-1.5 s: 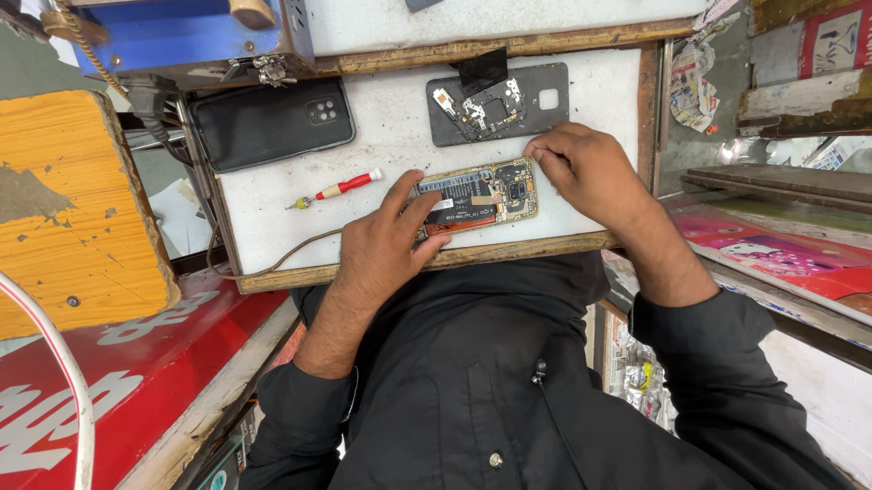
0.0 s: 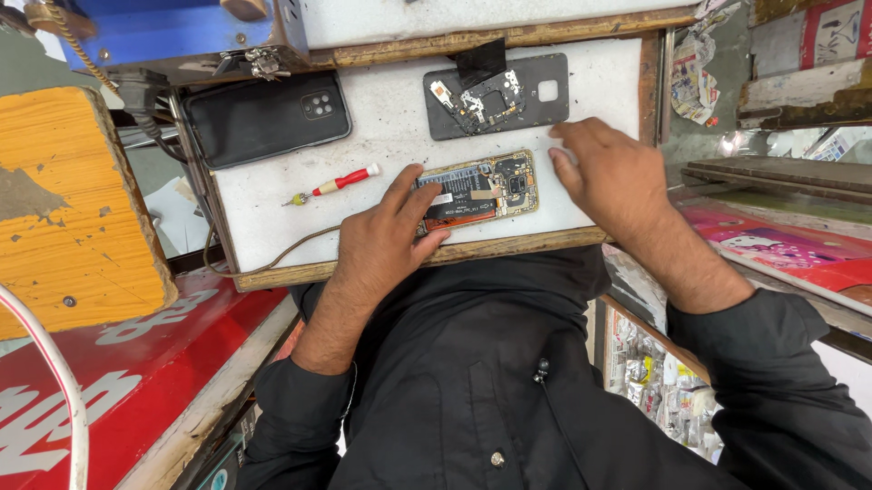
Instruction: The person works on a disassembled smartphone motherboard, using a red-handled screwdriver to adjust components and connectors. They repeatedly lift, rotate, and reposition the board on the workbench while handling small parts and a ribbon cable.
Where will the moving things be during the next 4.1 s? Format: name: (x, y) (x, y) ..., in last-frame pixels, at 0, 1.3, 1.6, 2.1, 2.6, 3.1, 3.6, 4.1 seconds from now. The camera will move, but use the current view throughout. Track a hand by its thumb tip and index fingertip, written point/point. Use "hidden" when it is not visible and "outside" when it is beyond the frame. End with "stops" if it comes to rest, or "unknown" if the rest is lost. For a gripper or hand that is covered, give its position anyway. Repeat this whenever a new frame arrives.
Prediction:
left hand: (449, 237)/(433, 186) (447, 236)/(431, 185) (447, 236)/(431, 186) (447, 238)/(431, 190) (448, 239)/(432, 190) (447, 238)/(432, 187) (429, 222)/(409, 178) (383, 210)/(375, 193)
right hand: (556, 153)/(564, 142) (550, 170)/(554, 160) (623, 134)/(632, 142) (539, 151)/(528, 143) (543, 149)/(530, 138) (537, 159)/(543, 144) (595, 156)/(605, 146) (532, 219)/(541, 169)

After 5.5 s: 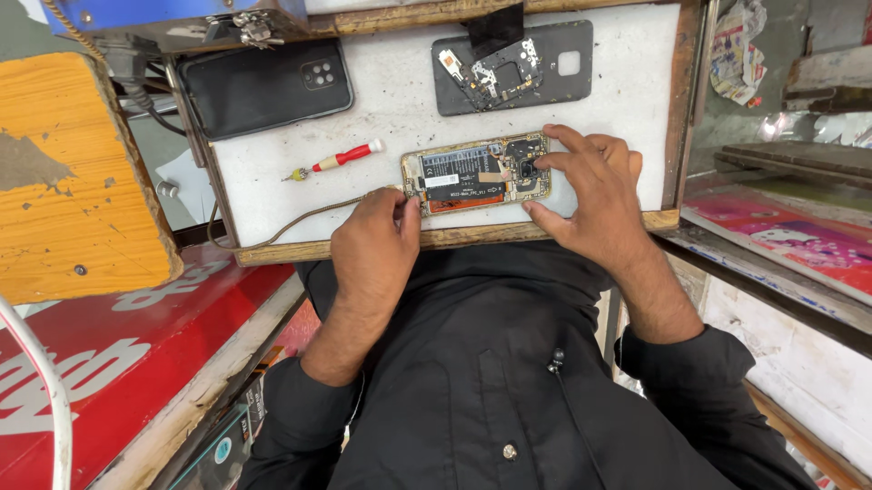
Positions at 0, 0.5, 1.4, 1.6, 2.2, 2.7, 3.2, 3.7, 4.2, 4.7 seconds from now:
brown braided charging cable: (283, 229) (280, 226) (274, 230) (278, 225) (282, 219) (273, 227) (300, 219) (327, 211) (355, 203) (355, 203)
left hand: (413, 201)/(400, 205) (406, 201)/(394, 203) (367, 185)/(356, 187) (402, 183)/(385, 178) (399, 180)/(386, 174) (380, 181)/(373, 176) (370, 176)/(389, 177) (370, 183)/(389, 181) (361, 161)/(374, 150) (313, 181)/(313, 185)
right hand: (529, 211)/(540, 166) (522, 228)/(553, 191) (521, 228)/(555, 188) (520, 229)/(554, 190) (520, 231)/(551, 192) (518, 231)/(550, 195) (522, 213)/(549, 169) (522, 207)/(543, 162) (523, 210)/(545, 167) (526, 214)/(548, 166)

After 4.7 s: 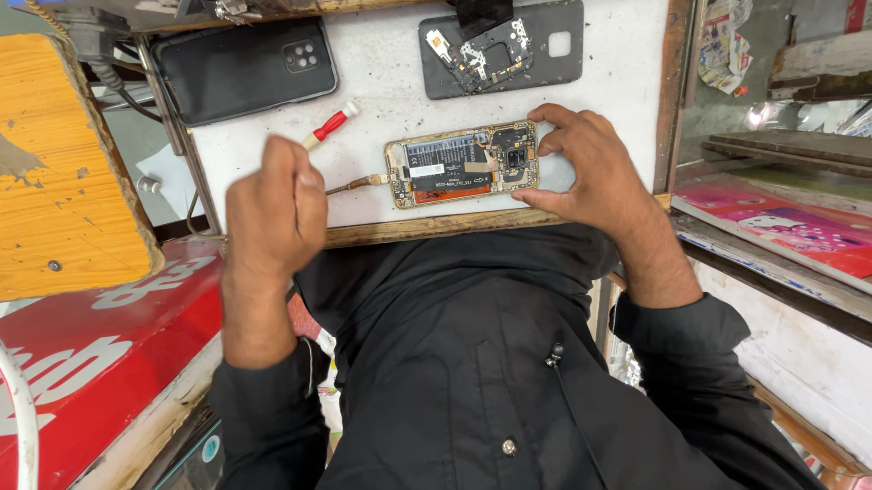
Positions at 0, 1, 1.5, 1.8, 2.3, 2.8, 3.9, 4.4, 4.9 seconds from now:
opened smartphone with exposed battery and motherboard: (462, 165) (474, 129) (466, 108) (472, 109) (470, 109) (470, 110) (471, 115) stops
brown braided charging cable: (341, 188) (297, 264) (300, 258) (298, 258) stops
left hand: (304, 168)/(304, 172) (458, 157)/(447, 140) (452, 136)/(438, 121) (458, 140)/(439, 121) (456, 142)/(435, 123) (457, 144)/(435, 123) stops
right hand: (523, 200)/(545, 150) (523, 167)/(561, 90) (483, 190)/(492, 120) (482, 187)/(486, 123) (487, 183)/(489, 122) (489, 177)/(490, 124) (492, 168)/(487, 137) (484, 177)/(485, 137) (493, 169)/(488, 141)

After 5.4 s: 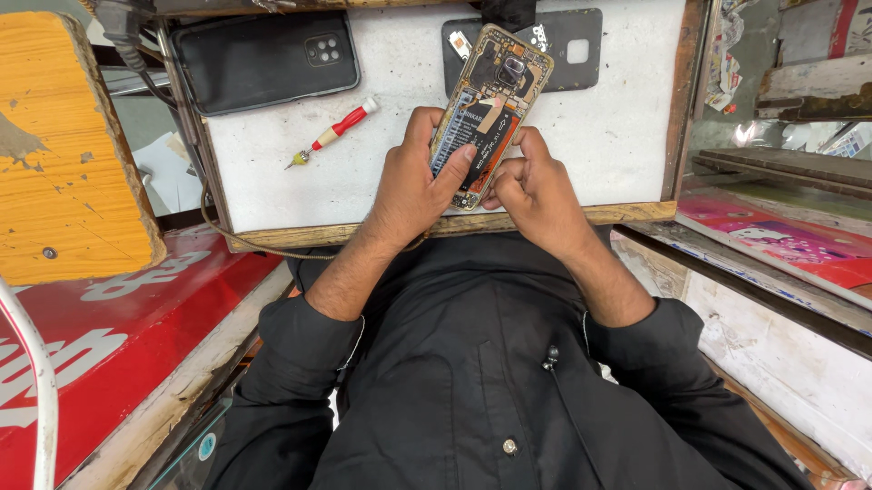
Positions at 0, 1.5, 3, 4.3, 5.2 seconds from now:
opened smartphone with exposed battery and motherboard: (488, 117) (491, 124) (491, 134) (496, 142) (499, 143)
left hand: (472, 148)/(452, 125) (469, 153)/(462, 135) (474, 157)/(465, 139) (477, 163)/(469, 143) (479, 164)/(472, 143)
right hand: (504, 171)/(497, 143) (509, 168)/(502, 146) (515, 161)/(506, 137) (537, 141)/(523, 136) (547, 146)/(562, 84)

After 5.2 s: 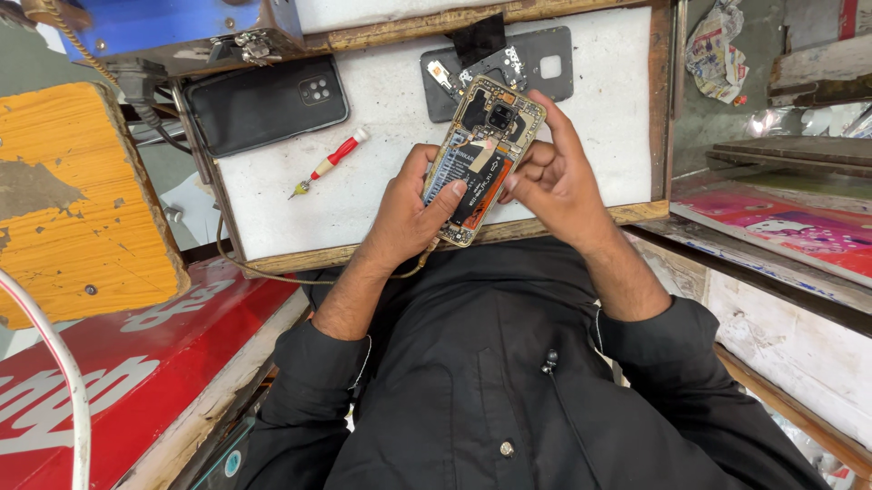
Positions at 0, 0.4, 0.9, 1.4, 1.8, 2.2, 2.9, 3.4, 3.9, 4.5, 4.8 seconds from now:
opened smartphone with exposed battery and motherboard: (480, 161) (481, 162) (486, 168) (493, 171) (487, 173) (488, 174) (488, 176) (487, 176) (490, 174) (489, 167) (464, 155)
left hand: (463, 182)/(456, 163) (464, 184)/(458, 164) (470, 188)/(460, 167) (473, 192)/(464, 172) (473, 196)/(463, 175) (472, 194)/(463, 173) (471, 195)/(465, 174) (471, 192)/(464, 173) (482, 198)/(467, 173) (487, 194)/(470, 168) (465, 181)/(448, 155)
right hand: (524, 160)/(534, 101) (532, 150)/(533, 101) (558, 124)/(534, 126) (576, 110)/(546, 142) (559, 125)/(547, 150) (575, 116)/(546, 136) (559, 138)/(544, 137) (562, 131)/(547, 133) (556, 134)/(557, 126) (544, 112)/(555, 118) (559, 127)/(561, 132)

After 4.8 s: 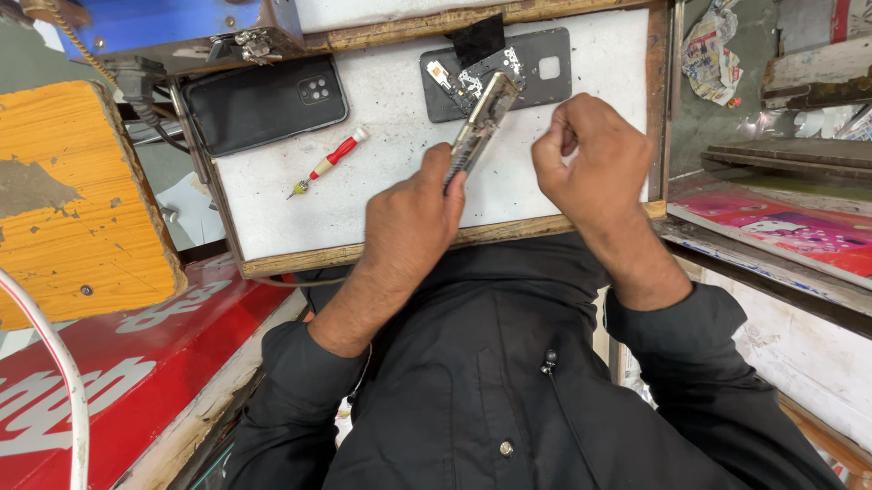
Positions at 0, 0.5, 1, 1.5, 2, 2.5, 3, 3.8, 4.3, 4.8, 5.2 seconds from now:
opened smartphone with exposed battery and motherboard: (463, 152) (471, 153) (482, 163) (480, 164) (480, 165) (463, 171) (475, 158) (485, 237) (482, 151) (493, 129) (496, 126)
brown braided charging cable: (297, 284) (322, 246) (342, 256) (357, 250) (372, 244) (386, 238) (387, 192) (239, 253) (273, 203) (285, 170) (285, 164)
left hand: (465, 178)/(448, 152) (453, 181)/(458, 165) (464, 205)/(458, 155) (457, 226)/(429, 127) (457, 227)/(439, 131) (421, 176)/(450, 168) (405, 202)/(400, 184) (254, 233)/(243, 235) (455, 157)/(469, 136) (474, 131)/(498, 104) (476, 127)/(503, 107)
right hand: (558, 123)/(561, 129) (506, 194)/(547, 103) (498, 195)/(529, 128) (499, 199)/(520, 119) (499, 200)/(522, 112) (524, 160)/(517, 120) (523, 153)/(516, 120) (525, 231)/(515, 211) (527, 154)/(520, 125) (535, 126)/(524, 95) (533, 127)/(523, 96)

